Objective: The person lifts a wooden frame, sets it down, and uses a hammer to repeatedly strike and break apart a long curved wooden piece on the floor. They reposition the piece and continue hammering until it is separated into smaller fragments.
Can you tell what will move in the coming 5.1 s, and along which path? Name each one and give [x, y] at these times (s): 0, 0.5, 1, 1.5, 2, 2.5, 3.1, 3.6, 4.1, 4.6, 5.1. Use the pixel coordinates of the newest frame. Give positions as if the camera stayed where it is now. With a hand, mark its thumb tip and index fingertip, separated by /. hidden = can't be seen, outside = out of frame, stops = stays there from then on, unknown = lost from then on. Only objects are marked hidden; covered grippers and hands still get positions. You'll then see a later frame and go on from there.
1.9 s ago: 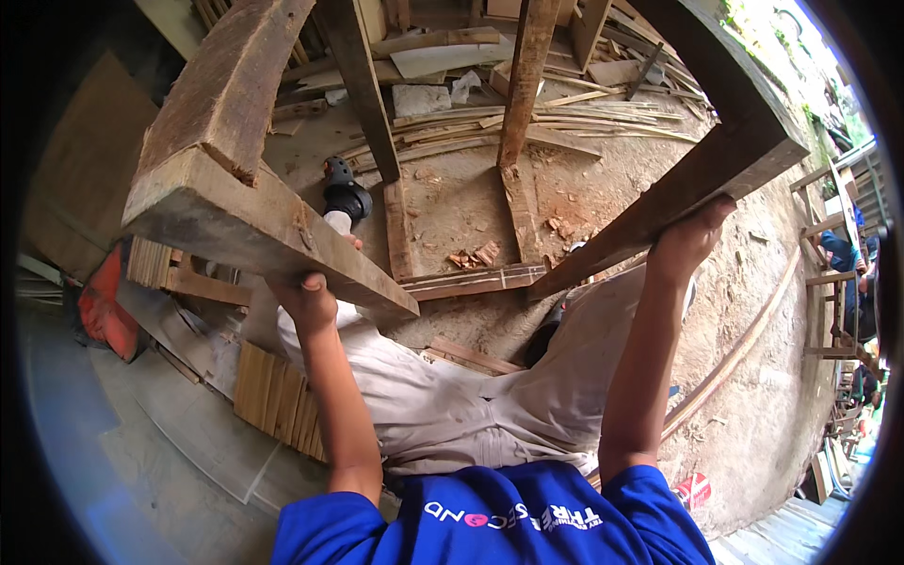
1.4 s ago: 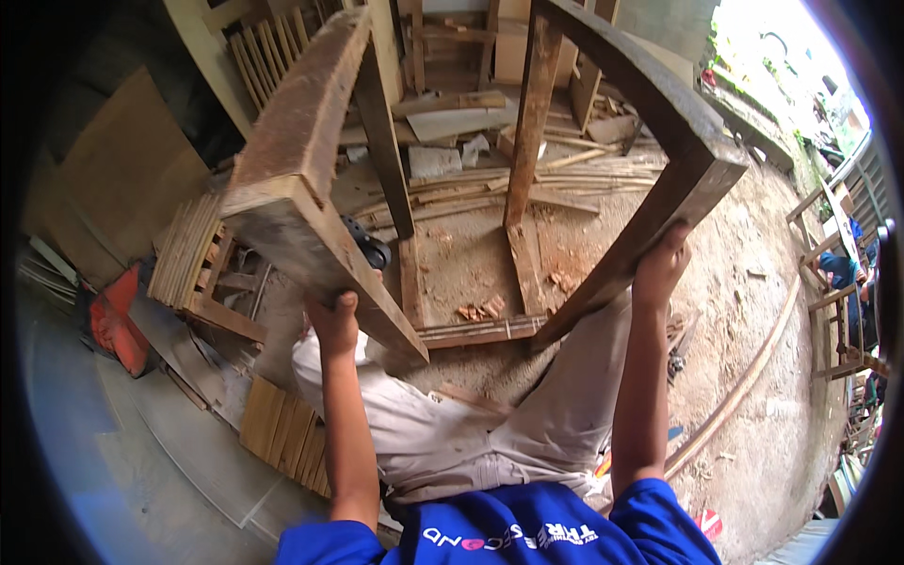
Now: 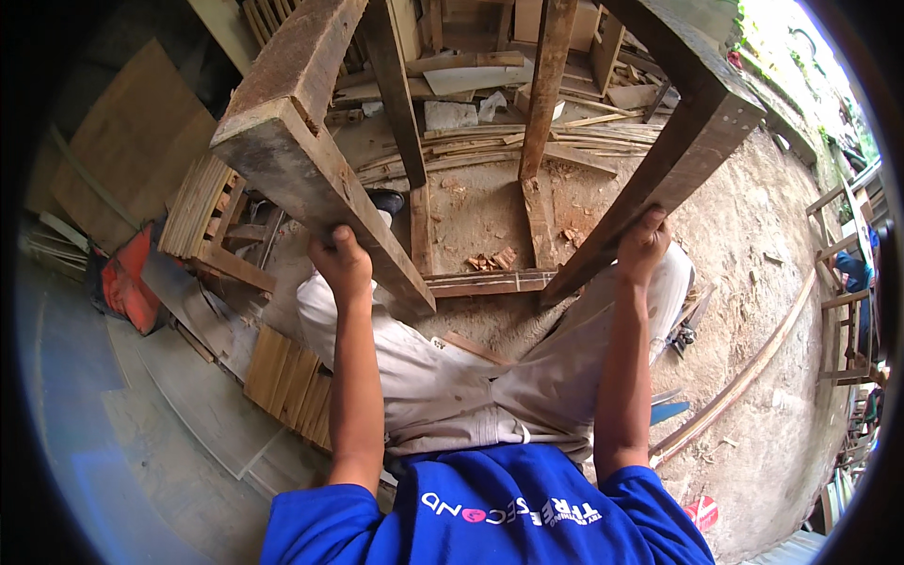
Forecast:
wooden chair frame: [534, 141] [534, 143] [533, 141] [548, 151] [441, 147] [464, 155] [392, 141] [391, 160] [423, 151] [404, 99] [339, 104]
left hand: [338, 226]/[340, 211] [331, 206]/[340, 191] [336, 227]/[351, 215] [263, 180]/[283, 173] [229, 200]/[266, 185] [313, 257]/[299, 250] [464, 295]/[429, 278] [311, 228]/[255, 243] [307, 212]/[295, 216] [279, 185]/[274, 183] [254, 194]/[247, 191]
right hand: [655, 208]/[639, 203] [656, 197]/[639, 197] [644, 200]/[629, 200] [555, 237]/[570, 219] [400, 306]/[420, 251] [512, 240]/[539, 213] [524, 108]/[539, 99] [529, 114]/[542, 107] [539, 122]/[551, 117] [498, 135]/[518, 130] [480, 145]/[491, 137]

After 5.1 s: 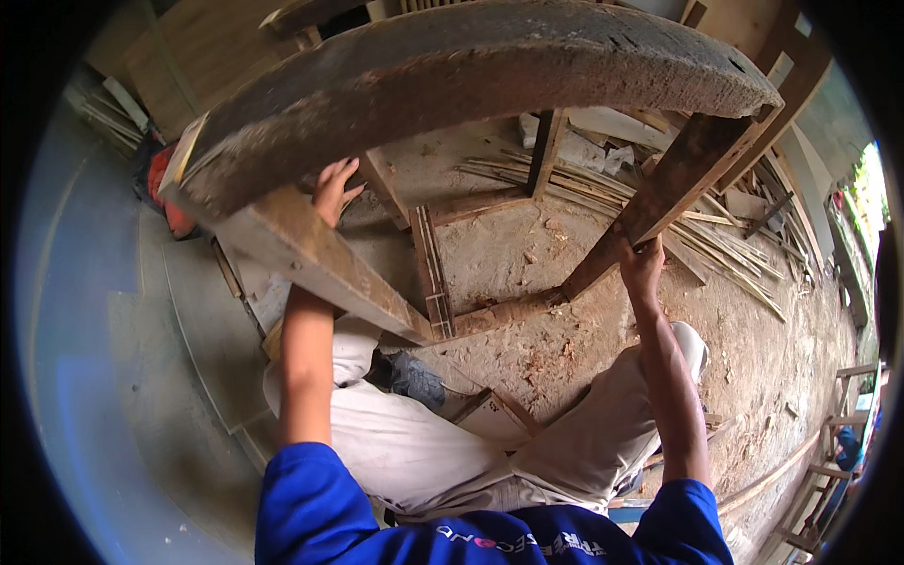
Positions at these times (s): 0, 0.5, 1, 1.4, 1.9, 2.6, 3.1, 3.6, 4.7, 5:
wooden chair frame: [480, 99] [470, 69] [457, 45] [448, 19] [437, 82] [396, 129] stops
long wooden beam with white stripe: [774, 473] [774, 473] [774, 473] [774, 473] [774, 473] [774, 473] [774, 473] [774, 473] [667, 534] [661, 529]
left hand: [352, 162]/[342, 151] [356, 308]/[359, 289] [318, 278]/[330, 259] [297, 254]/[310, 236] [293, 265]/[303, 249] [286, 239]/[303, 224] [521, 306]/[524, 302] [719, 348]/[714, 328] [693, 507]/[700, 506] [673, 511]/[681, 512]
right hand: [620, 228]/[631, 222] [617, 218]/[617, 218] [593, 244]/[600, 234] [573, 232]/[583, 224] [540, 268]/[560, 252] [589, 256]/[600, 231] [626, 256]/[619, 256] [699, 287]/[686, 290] [601, 544]/[597, 557] [527, 539]/[529, 564]

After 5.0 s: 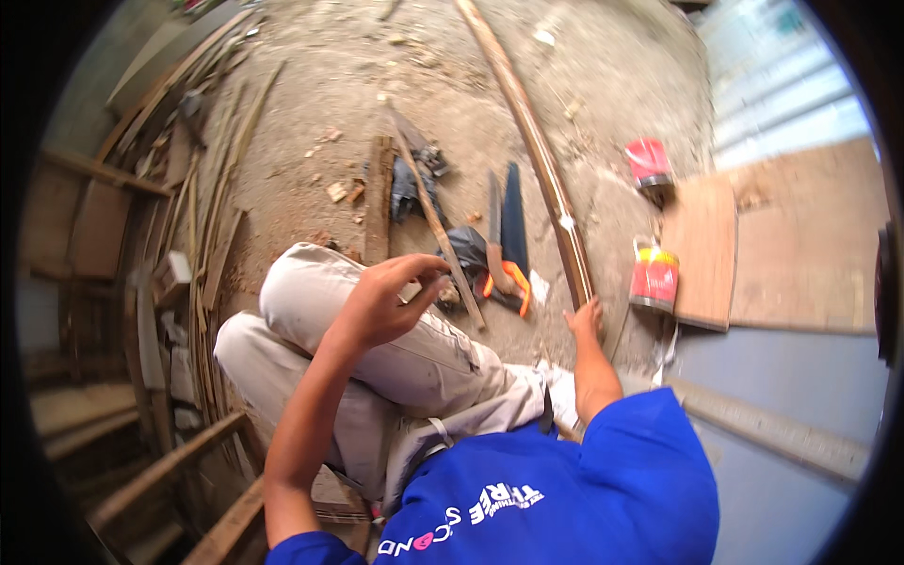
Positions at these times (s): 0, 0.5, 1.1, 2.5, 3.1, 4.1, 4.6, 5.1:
long wooden beam with white stripe: [537, 148] [513, 111] [475, 123] [282, 167] [280, 175] [283, 190] stops
claw hammer: hidden hidden hidden [341, 273] [343, 265] [316, 241] [294, 145] [284, 164]
left hand: [443, 286]/[446, 267] [433, 296]/[429, 277] [411, 292]/[409, 268] [264, 302]/[267, 302] [293, 302]/[264, 289] stops
right hand: [568, 312]/[600, 298] [562, 306]/[587, 292] [518, 255]/[511, 265] [305, 253]/[315, 260] [344, 276]/[347, 255] [307, 242]/[314, 241] [292, 149]/[295, 146] [281, 173]/[284, 172]

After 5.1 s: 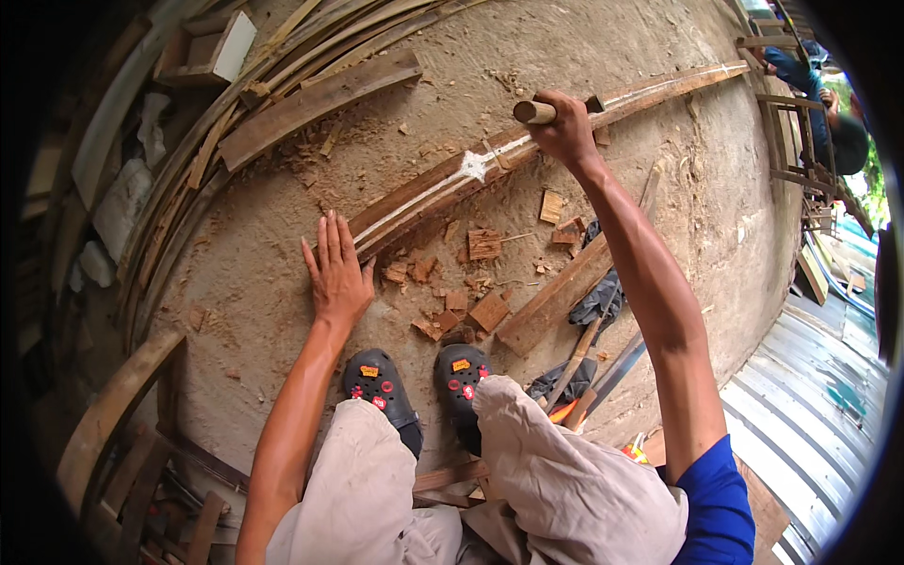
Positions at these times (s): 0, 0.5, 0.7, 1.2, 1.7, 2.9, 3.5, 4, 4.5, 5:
claw hammer: [558, 113] [578, 113] [604, 117] [610, 165] [533, 307] [590, 158] [573, 116] [571, 100] [571, 91] [591, 107]
left hand: [369, 259]/[340, 216] [366, 250]/[336, 208] [366, 250]/[336, 204] [370, 250]/[334, 204] [459, 337]/[466, 313] [391, 232]/[377, 174] [387, 233]/[375, 173] [383, 232]/[373, 173] [380, 235]/[374, 174] [391, 234]/[377, 174]
right hand: [530, 107]/[534, 109] [558, 102]/[569, 113] [612, 96]/[608, 107] [616, 138]/[612, 155] [533, 276]/[544, 301] [601, 100]/[594, 132] [568, 50]/[569, 79] [553, 40]/[563, 62] [546, 40]/[556, 52] [603, 56]/[612, 80]

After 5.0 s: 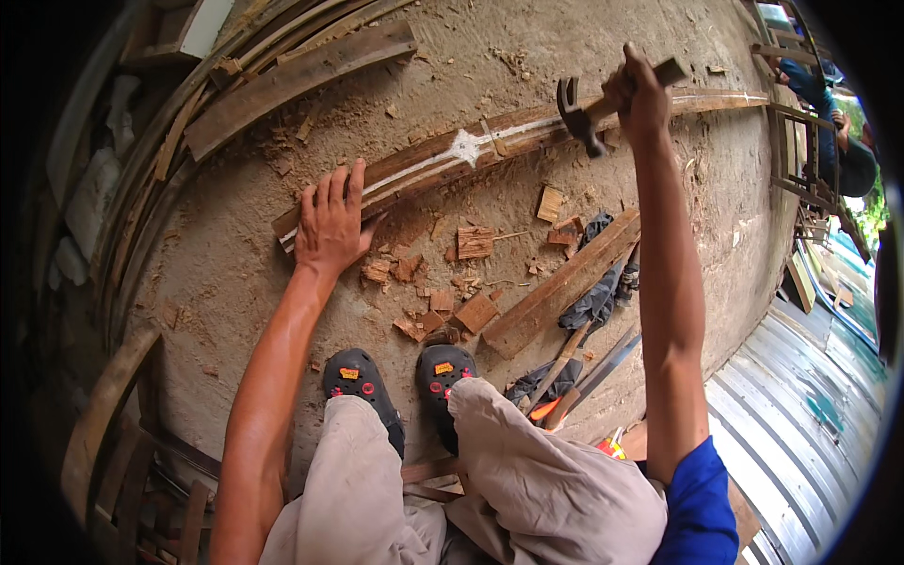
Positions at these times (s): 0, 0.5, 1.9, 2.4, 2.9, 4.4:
claw hammer: [607, 103] [537, 304] [572, 138] [570, 106] [585, 151] [567, 111]
left hand: [373, 225]/[360, 160] [462, 309]/[458, 268] [387, 215]/[345, 161] [390, 215]/[344, 166] stops
right hand: [626, 48]/[634, 76] [574, 261]/[565, 286] [578, 64]/[576, 97] [552, 42]/[562, 56] [606, 89]/[605, 110] [606, 57]/[591, 69]

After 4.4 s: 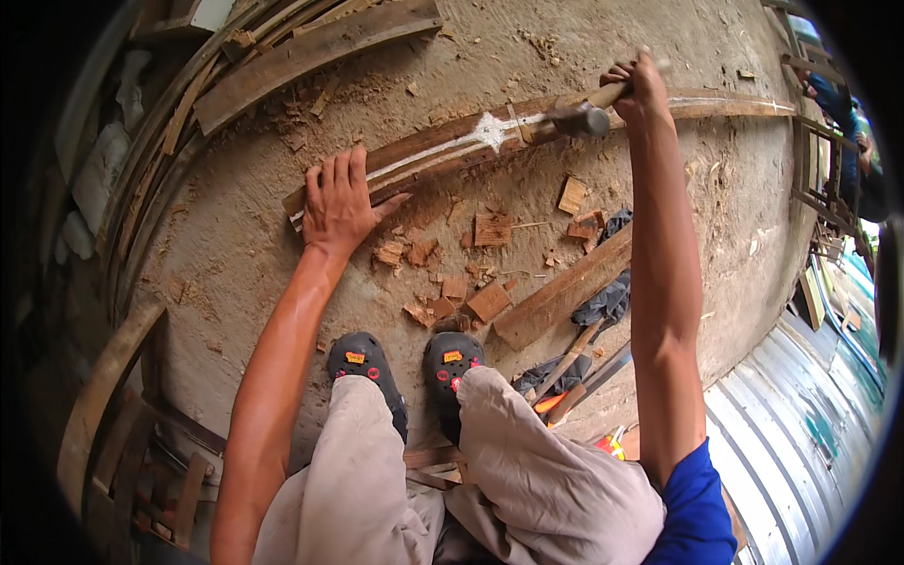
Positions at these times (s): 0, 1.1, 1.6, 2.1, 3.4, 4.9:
claw hammer: [596, 102] [599, 139] [612, 149] [599, 137] [609, 151] [606, 189]
right hand: [639, 50]/[623, 61] [682, 154]/[653, 141] [701, 151]/[669, 144] [687, 111]/[657, 119] [669, 125]/[663, 139] [623, 196]/[636, 196]

